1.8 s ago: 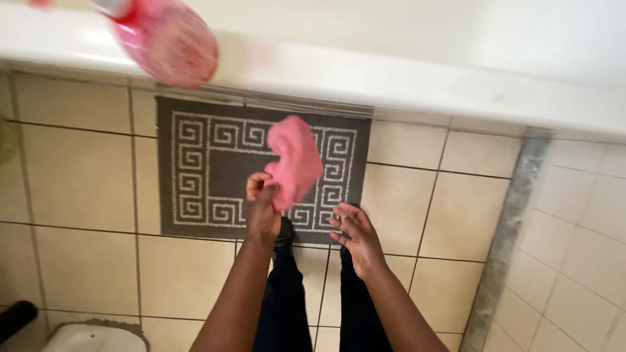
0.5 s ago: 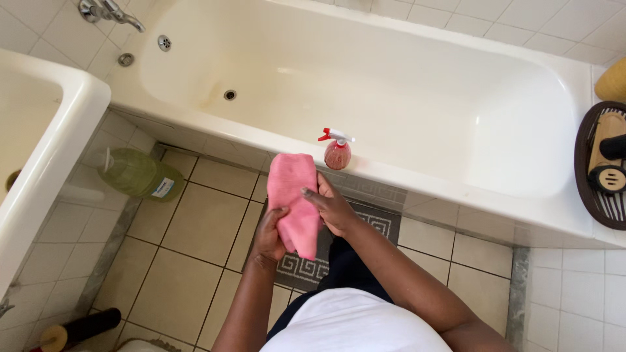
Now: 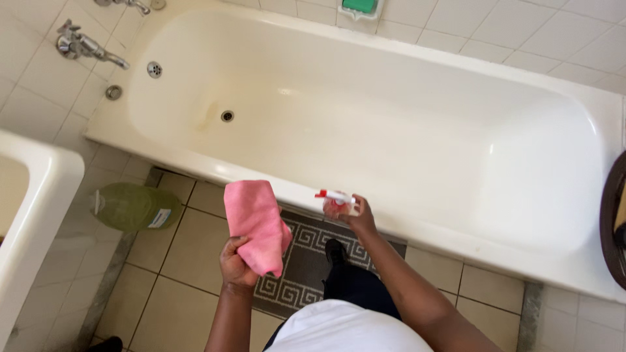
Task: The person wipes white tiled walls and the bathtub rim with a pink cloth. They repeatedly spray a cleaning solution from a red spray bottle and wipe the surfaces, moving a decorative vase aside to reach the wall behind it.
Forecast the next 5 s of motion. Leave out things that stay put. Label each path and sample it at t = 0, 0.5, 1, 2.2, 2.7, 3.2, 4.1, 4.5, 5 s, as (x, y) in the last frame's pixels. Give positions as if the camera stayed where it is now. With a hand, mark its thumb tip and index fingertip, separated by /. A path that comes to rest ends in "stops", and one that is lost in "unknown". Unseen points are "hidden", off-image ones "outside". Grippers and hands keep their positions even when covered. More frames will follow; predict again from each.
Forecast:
pink cloth: (257, 225) (253, 191) (302, 171) (496, 304) (530, 280) (517, 264) (464, 286) (469, 291) (452, 263)
red spray bottle with white trigger head: (337, 205) (331, 195) (338, 225) outside (523, 320) (567, 283) (521, 242) stops
left hand: (244, 238)/(254, 221) (237, 194)/(251, 189) (288, 171)/(304, 160) (483, 295)/(501, 281) (524, 267)/(532, 263) (516, 256)/(514, 258) (458, 276)/(459, 278) (457, 281)/(461, 270) (443, 279)/(447, 280)
right hand: (338, 217)/(355, 195) (323, 199)/(337, 183) (338, 215)/(354, 204) outside/(523, 349) (552, 321)/(568, 311) (606, 280)/outside (524, 290)/(536, 290) (487, 304)/(476, 289) (433, 265)/(445, 256)

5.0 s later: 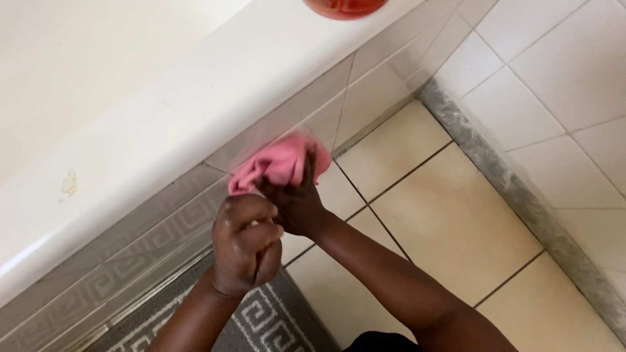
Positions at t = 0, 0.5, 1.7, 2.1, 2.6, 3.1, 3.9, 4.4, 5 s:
pink cloth: (280, 163) (368, 93) (334, 50) (330, 78) (229, 183) (252, 176) (155, 213) (203, 204) (221, 182)
left hand: (273, 225)/(274, 227) (292, 233)/(294, 226) (257, 233)/(268, 217) (255, 245)/(263, 226) (245, 284)/(252, 270) (280, 233)/(280, 212) (207, 247)/(191, 222) (209, 243)/(213, 222) (213, 231)/(219, 207)
right hand: (257, 200)/(257, 164) (319, 132)/(346, 101) (331, 62)/(363, 20) (309, 112)/(331, 69) (227, 226)/(226, 175) (260, 215)/(240, 188) (265, 215)/(246, 225) (242, 230)/(232, 239) (252, 242)/(247, 247)

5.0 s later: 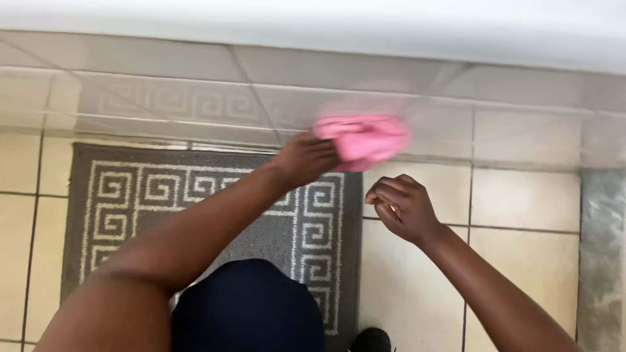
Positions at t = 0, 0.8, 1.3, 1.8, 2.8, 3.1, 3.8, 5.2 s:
pink cloth: (364, 138) (266, 85) (199, 55) (172, 74) (105, 61) (142, 93) (152, 76) (151, 106)
left hand: (323, 168)/(343, 155) (305, 121)/(299, 96) (290, 120)/(255, 76) (260, 124)/(225, 77) (221, 128)/(159, 69) (228, 130)/(187, 83) (208, 100)/(167, 71) (197, 107)/(166, 80)
right hand: (377, 201)/(372, 201) (333, 157)/(312, 163) (299, 159)/(280, 167) (270, 160)/(252, 169) (242, 148)/(219, 161) (242, 141)/(222, 157) (246, 141)/(230, 155) (240, 146)/(220, 162)

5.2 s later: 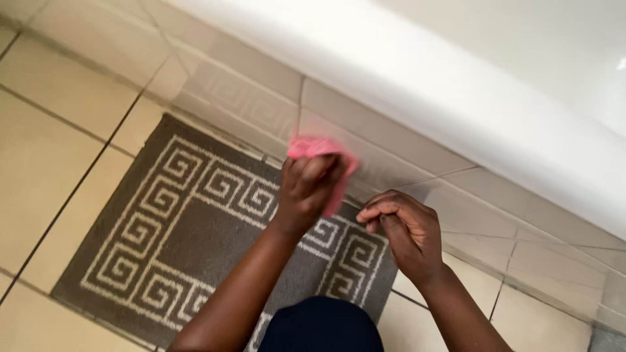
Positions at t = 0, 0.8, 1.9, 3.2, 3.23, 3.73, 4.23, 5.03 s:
pink cloth: (323, 158) (318, 171) (405, 329) outside outside (42, 105) (188, 105) (208, 102)
red spray bottle with white trigger head: hidden hidden outside (84, 131) (88, 129) (130, 132) (218, 166) (277, 188)
left hand: (351, 168)/(354, 150) (305, 159)/(283, 156) (384, 266)/(414, 267) outside/(14, 200) outside/(16, 200) outside/(37, 80) (163, 76)/(155, 79) (198, 98)/(183, 91)
right hand: (384, 210)/(366, 217) (408, 219)/(393, 222) outside (78, 130)/(69, 100) (82, 127)/(75, 102) (134, 127)/(120, 93) (226, 167)/(215, 144) (285, 190)/(280, 167)

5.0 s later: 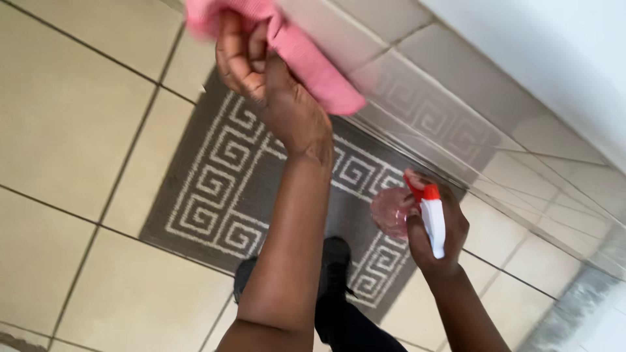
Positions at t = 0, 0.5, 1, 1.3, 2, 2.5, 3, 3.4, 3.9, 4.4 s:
pink cloth: (289, 49) (421, 101) (345, 110) (194, 20) outside outside (167, 114) (137, 181) hidden hidden
red spray bottle with white trigger head: (406, 212) (389, 212) (416, 214) (378, 229) (116, 174) (46, 145) (168, 246) outside hidden hidden
left hand: (274, 40)/(229, 19) (466, 156)/(414, 100) (317, 90)/(330, 84) (156, 5)/outside outside outside (118, 56)/(160, 51) outside unknown
right hand: (417, 212)/(416, 178) (424, 209)/(449, 179) (431, 217)/(439, 172) (390, 223)/(389, 170) (64, 173)/(76, 113) (26, 151)/(1, 63) (154, 257)/(183, 203) outside unknown

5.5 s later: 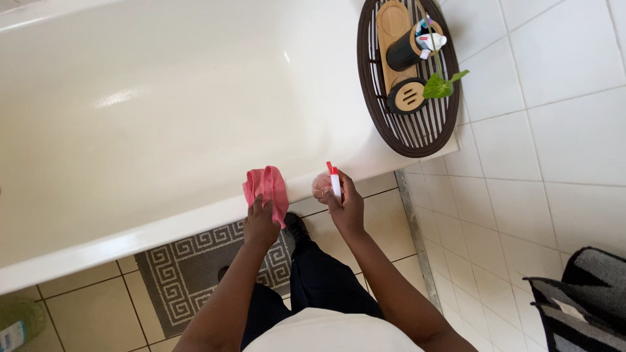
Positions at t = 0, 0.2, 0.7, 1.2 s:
pink cloth: (266, 193) (267, 191) (270, 199) (228, 263)
red spray bottle with white trigger head: (328, 186) (328, 182) (333, 191) (317, 241)
left hand: (276, 223)/(270, 201) (284, 221)/(279, 199) (275, 227)/(270, 202) (217, 272)/(175, 244)
right hand: (327, 189)/(334, 175) (329, 184)/(335, 168) (335, 204)/(353, 175) (340, 226)/(369, 192)

